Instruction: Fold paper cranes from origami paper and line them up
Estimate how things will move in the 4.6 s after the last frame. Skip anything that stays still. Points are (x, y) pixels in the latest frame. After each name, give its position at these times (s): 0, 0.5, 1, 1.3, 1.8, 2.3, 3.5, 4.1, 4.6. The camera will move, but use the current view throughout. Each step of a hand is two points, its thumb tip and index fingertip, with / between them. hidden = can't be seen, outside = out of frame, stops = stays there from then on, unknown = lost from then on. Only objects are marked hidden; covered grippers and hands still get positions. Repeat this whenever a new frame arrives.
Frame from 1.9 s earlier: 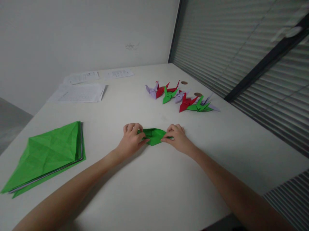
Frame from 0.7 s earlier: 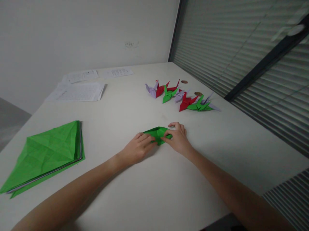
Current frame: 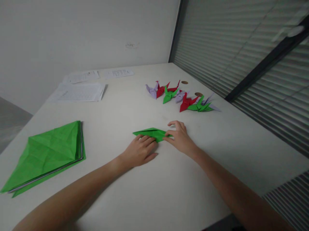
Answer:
green folded origami paper: (154, 134) (153, 133) (152, 132) (150, 132) (149, 132) (143, 131) stops
left hand: (157, 154)/(157, 145) (156, 152)/(155, 145) (155, 152)/(157, 142) (158, 154)/(157, 144) (163, 162)/(160, 144) (161, 158)/(157, 142) (160, 156)/(159, 141) stops
right hand: (163, 138)/(165, 138) (167, 138)/(166, 139) (166, 136)/(165, 138) (164, 137)/(165, 139) (163, 137)/(164, 139) (162, 138)/(160, 138) (161, 138)/(160, 132) (168, 136)/(161, 132) (164, 140)/(158, 141)

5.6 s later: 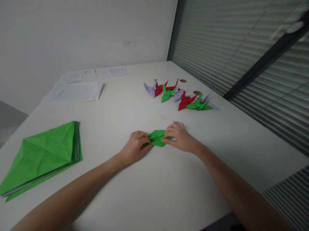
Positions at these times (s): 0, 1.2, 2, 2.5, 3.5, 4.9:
left hand: (152, 144)/(151, 144) (150, 143)/(151, 141) (150, 148)/(155, 145) (151, 146)/(153, 145) (149, 146)/(150, 144) (153, 141)/(148, 138)
right hand: (163, 141)/(164, 142) (158, 138)/(165, 140) (164, 135)/(170, 136) (164, 135)/(169, 135) (161, 138)/(164, 140) (160, 140)/(162, 138)

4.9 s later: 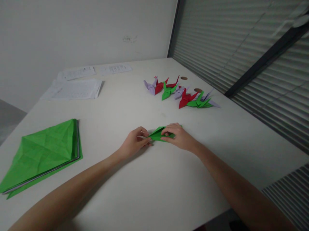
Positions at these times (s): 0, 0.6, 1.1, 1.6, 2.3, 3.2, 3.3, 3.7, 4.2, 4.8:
green folded origami paper: (160, 134) (161, 136) (160, 136) (162, 138) (159, 139) (159, 140) (159, 140) (159, 140) (161, 142) (162, 144)
left hand: (153, 139)/(148, 136) (150, 139)/(149, 136) (147, 143)/(150, 137) (149, 150)/(154, 147) (149, 149)/(153, 143) (148, 150)/(150, 150) (148, 149)/(151, 150) (149, 149)/(152, 153) (147, 150)/(152, 150) (148, 150)/(147, 152)
right hand: (160, 138)/(162, 136) (160, 137)/(159, 136) (160, 139)/(161, 138) (161, 142)/(164, 145) (159, 141)/(161, 142) (157, 145)/(160, 142) (157, 145)/(160, 142) (156, 147)/(159, 145) (157, 152)/(159, 152) (166, 144)/(167, 146)

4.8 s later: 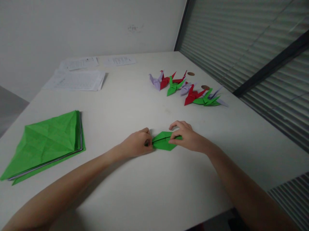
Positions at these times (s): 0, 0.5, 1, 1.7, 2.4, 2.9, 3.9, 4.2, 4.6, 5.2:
green folded origami paper: (166, 141) (165, 142) (164, 143) (168, 140) (174, 136) (170, 136) (165, 138) (160, 156) (160, 161) (161, 164)
left hand: (151, 146)/(150, 148) (156, 146)/(149, 149) (155, 149)/(149, 151) (155, 149)/(156, 147) (158, 151)/(162, 151) (157, 145)/(159, 145) (160, 130)/(159, 133) (161, 131)/(161, 135) (164, 136)/(162, 144) (164, 137)/(161, 148)
right hand: (170, 141)/(171, 143) (166, 142)/(172, 145) (166, 145)/(170, 145) (171, 140)/(176, 141) (175, 136)/(180, 137) (169, 141)/(168, 138) (162, 138)/(159, 138) (163, 132)/(160, 130) (161, 135)/(161, 135) (160, 137)/(160, 137)

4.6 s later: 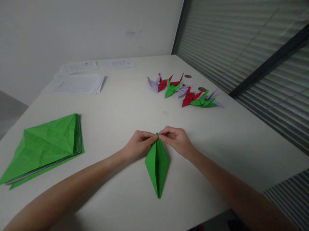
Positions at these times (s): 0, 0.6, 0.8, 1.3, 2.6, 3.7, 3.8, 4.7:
left hand: (161, 137)/(160, 146) (161, 138)/(159, 150) (160, 138)/(160, 145) (159, 136)/(157, 138) (155, 134)/(155, 138) (155, 135)/(156, 138) (155, 135)/(156, 138) (158, 135)/(156, 135)
right hand: (158, 137)/(159, 136) (158, 138)/(158, 138) (158, 137)/(159, 138) (157, 140)/(159, 143) (155, 144)/(158, 144) (156, 138)/(155, 142) (156, 138)/(156, 141) (157, 136)/(157, 140)

